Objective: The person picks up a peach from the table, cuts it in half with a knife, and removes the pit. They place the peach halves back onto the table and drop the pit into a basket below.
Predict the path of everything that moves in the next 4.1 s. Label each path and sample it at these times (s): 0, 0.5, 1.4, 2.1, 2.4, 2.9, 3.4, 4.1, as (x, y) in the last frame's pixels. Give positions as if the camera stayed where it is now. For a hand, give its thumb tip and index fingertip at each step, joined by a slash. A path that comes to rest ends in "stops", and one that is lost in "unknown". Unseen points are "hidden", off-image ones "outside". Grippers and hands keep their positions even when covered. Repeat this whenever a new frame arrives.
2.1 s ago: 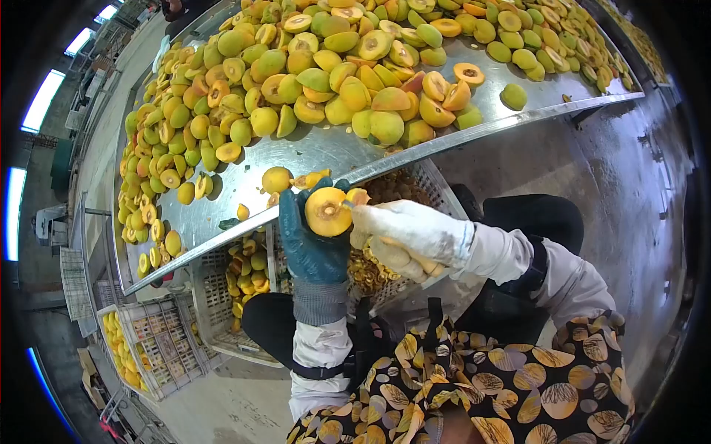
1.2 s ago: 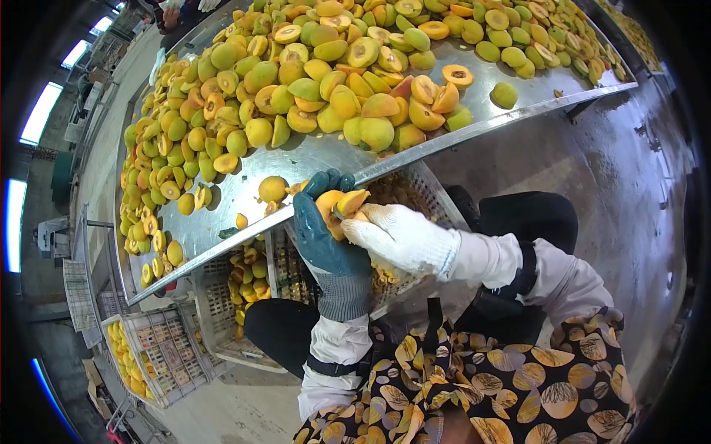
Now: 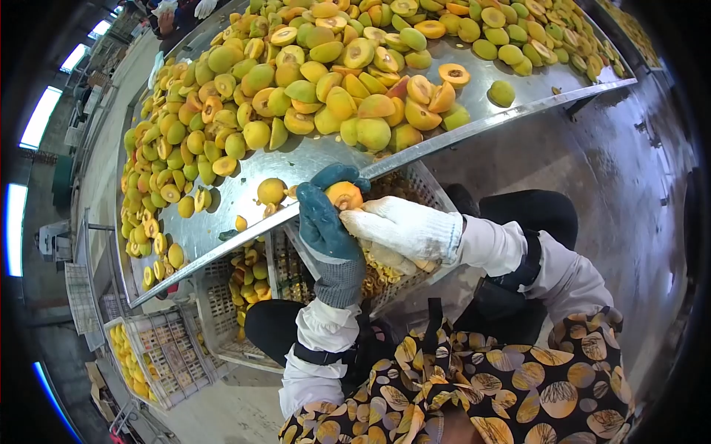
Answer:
small pitting knife with wooden handle: (383, 239) (358, 228) (361, 226) (332, 215) (334, 218) (384, 241) (389, 240) hidden
yellow peach half: (271, 191) (271, 191) (252, 176) (322, 208) (322, 206) (337, 200) (344, 201) hidden
left hand: (304, 196)/(340, 170) (307, 189)/(350, 181) (237, 170)/(252, 160) (319, 202)/(319, 184) (296, 211)/(320, 186) (314, 199)/(333, 175) (292, 182)/(345, 173) (349, 140)/(314, 122)
right hand: (345, 219)/(367, 248) (345, 240)/(362, 243) (346, 224)/(373, 248) (339, 228)/(348, 226) (335, 230)/(343, 224) (350, 209)/(367, 249) (353, 221)/(383, 258) (444, 83)/(455, 85)

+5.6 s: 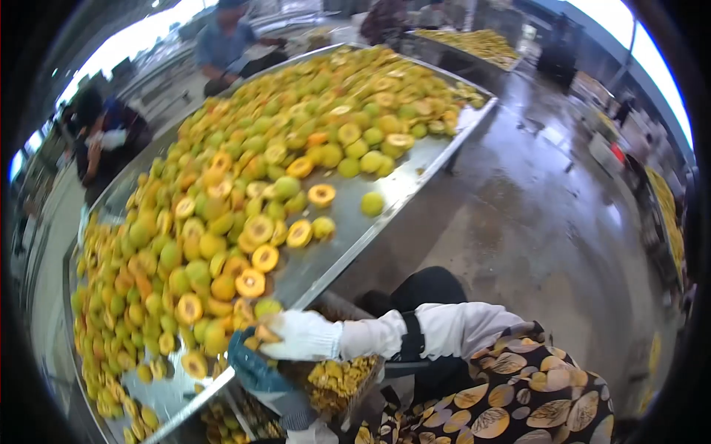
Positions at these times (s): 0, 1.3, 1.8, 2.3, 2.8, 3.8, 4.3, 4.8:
small pitting knife with wooden handle: hidden (308, 361) (305, 368) (297, 368) (299, 374) (300, 371) (265, 377) (269, 368)
yellow peach half: (262, 332) (261, 348) (263, 347) (259, 354) (259, 354) (266, 360) (221, 417) hidden
left hand: (272, 341)/(246, 333) (243, 355)/(253, 332) (250, 355)/(257, 334) (243, 365)/(251, 342) (245, 363)/(246, 339) (239, 357)/(271, 346) (201, 410)/(214, 402) (204, 354)/(191, 352)
right hand: (262, 345)/(272, 338) (272, 343)/(303, 373) (275, 358)/(309, 377) (268, 352)/(296, 382) (268, 366)/(297, 384) (275, 362)/(299, 383) (272, 393)/(295, 391) (276, 383)/(285, 366)

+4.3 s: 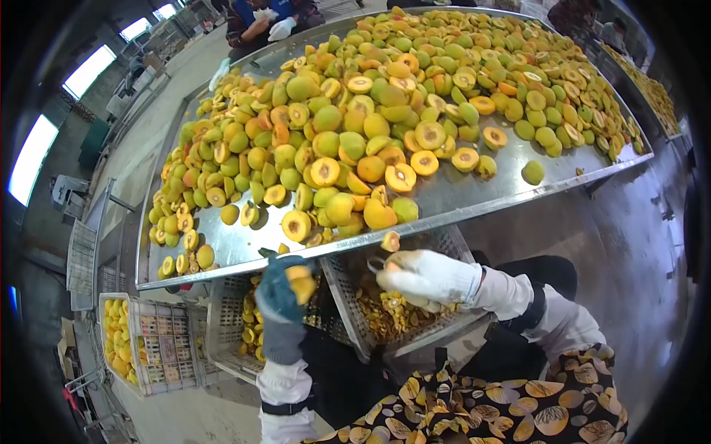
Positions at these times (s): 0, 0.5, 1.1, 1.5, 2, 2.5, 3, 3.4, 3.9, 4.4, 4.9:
small pitting knife with wooden handle: (380, 265) (380, 261) (376, 248) (374, 246) (399, 273) (410, 273) (420, 270) (418, 270) (416, 271) (417, 271) (412, 284)
yellow peach half: (295, 225) (305, 223) (362, 237) (372, 240) (372, 239) (390, 241) (398, 237) (394, 232) (395, 242) (396, 240) (387, 253)
left hand: (284, 266)/(301, 266) (312, 219)/(297, 212) (365, 229)/(355, 213) (342, 238)/(360, 218) (350, 242)/(362, 219) (367, 236)/(384, 222) (380, 233)/(394, 219) (372, 228)/(391, 215) (366, 237)/(396, 221) (364, 239)/(393, 216) (348, 229)/(389, 226)
right hand: (381, 283)/(395, 294) (381, 277)/(393, 267) (381, 258)/(394, 248) (378, 259)/(396, 251) (384, 249)/(400, 290) (391, 254)/(401, 289) (406, 237)/(406, 280) (400, 240)/(401, 280) (402, 245)/(410, 281) (406, 244)/(417, 281) (394, 270)/(416, 302)

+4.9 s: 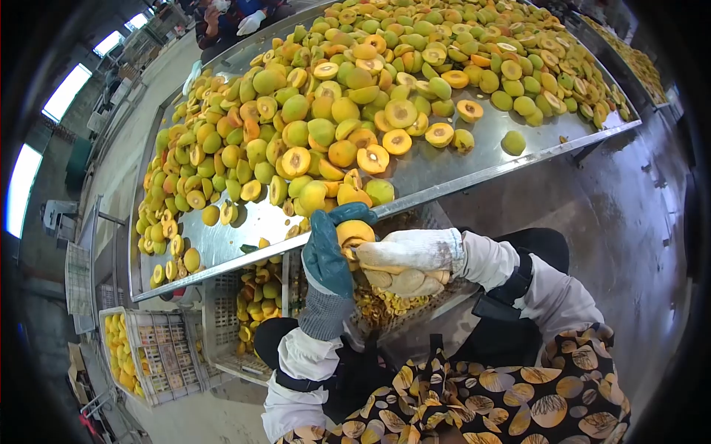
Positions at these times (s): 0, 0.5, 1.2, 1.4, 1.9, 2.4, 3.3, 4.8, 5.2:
small pitting knife with wooden handle: (384, 268) (369, 255) (351, 240) (348, 247) (351, 252) (383, 267) (379, 265) (408, 275) (394, 272)
yellow-green peach half: (313, 195) (313, 195) (334, 245) (339, 242) (344, 244) (327, 251) hidden hidden hidden
yellow peach half: hidden hidden hidden hidden hidden hidden (346, 236) (374, 235) (347, 260)
left hand: (312, 217)/(358, 210) (274, 218)/(253, 213) (320, 236)/(329, 218) (318, 233)/(331, 216) (333, 237)/(341, 217) (348, 249)/(315, 221) (330, 244)/(341, 219) (353, 225)/(381, 219) (324, 236)/(353, 241)
right hand: (363, 255)/(392, 286) (378, 287)/(398, 273) (353, 251)/(369, 275) (351, 255)/(363, 252) (353, 262)/(367, 262) (367, 253)/(377, 282) (365, 252)/(378, 280) (374, 255)/(392, 283) (355, 293)/(375, 270)

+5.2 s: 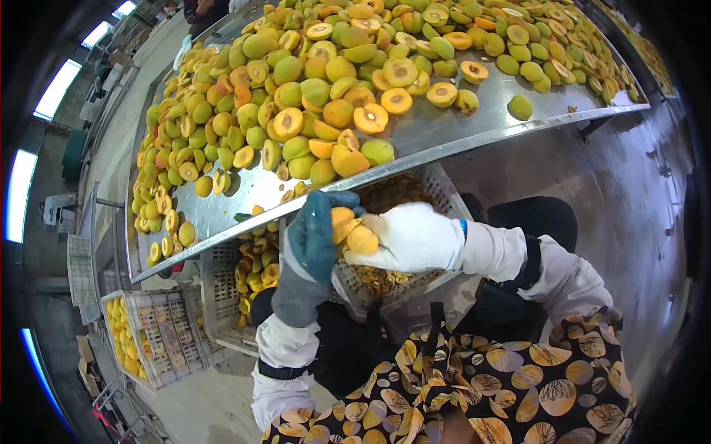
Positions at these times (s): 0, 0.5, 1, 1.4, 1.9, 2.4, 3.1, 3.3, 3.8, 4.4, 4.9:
small pitting knife with wooden handle: (394, 238) (376, 234) (360, 231) (389, 238) (348, 216) (379, 238) (389, 240) (388, 227) (376, 214) (361, 200) (351, 202)
yellow peach half: hidden hidden (253, 173) (332, 216) (334, 207) (336, 207) (349, 199) (349, 195) hidden hidden hidden
yellow-green peach half: hidden hidden hidden (240, 174) (240, 174) (240, 174) (240, 174) (240, 174) (240, 174) (278, 170) (340, 194)
left hand: (316, 199)/(349, 203) (309, 147)/(292, 132) (245, 164)/(255, 157) (346, 204)/(326, 188) (306, 203)/(336, 189) (306, 207)/(333, 186) (322, 194)/(348, 177) (314, 194)/(352, 175) (226, 222)/(242, 230) (272, 159)/(268, 157) (306, 180)/(321, 164)
right hand: (351, 261)/(373, 235) (384, 242)/(402, 228) (369, 242)/(390, 257) (357, 209)/(370, 245) (353, 235)/(356, 221) (349, 210)/(366, 249) (356, 216)/(376, 248) (364, 194)/(376, 239) (369, 239)/(387, 218) (355, 198)/(363, 222) (356, 214)/(373, 205)

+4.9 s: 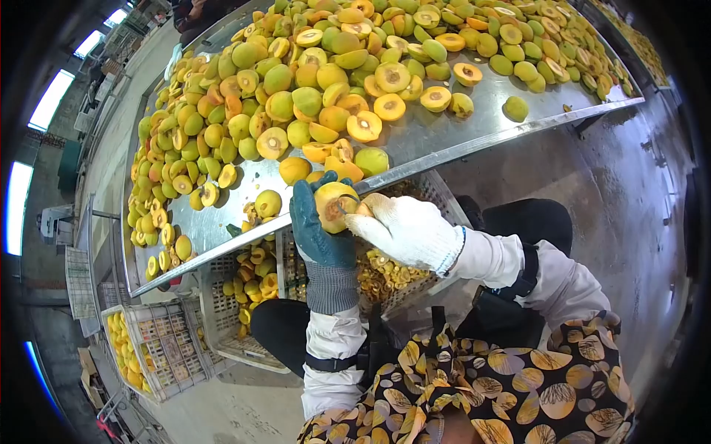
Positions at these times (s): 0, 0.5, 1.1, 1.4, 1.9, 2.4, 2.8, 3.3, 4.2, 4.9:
small pitting knife with wooden handle: (347, 215) (345, 212) (378, 244) (384, 249) (395, 243) (384, 257) hidden hidden (352, 219) (390, 240)
yellow-green peach half: (336, 206) (335, 209) (338, 209) (351, 215) (358, 204) (349, 221) hidden hidden hidden hidden
yellow peach half with dark blemish: (268, 203) (268, 203) (268, 203) (268, 203) (268, 203) (268, 203) (268, 203) (259, 192) (339, 213) (342, 204)
left hand: (300, 194)/(315, 176) (312, 206)/(323, 186) (310, 212)/(331, 189) (314, 193)/(352, 191) (325, 197)/(354, 181) (315, 201)/(358, 197) (235, 255)/(236, 261) (271, 192)/(253, 181) (335, 203)/(340, 188) (306, 202)/(340, 182)
right hand: (352, 228)/(369, 217) (347, 225)/(365, 228) (353, 222)/(365, 263) (358, 230)/(371, 260) (365, 214)/(377, 254) (350, 236)/(376, 273) (369, 261)/(388, 239) (377, 269)/(395, 250) (362, 235)/(367, 227) (362, 206)/(374, 256)

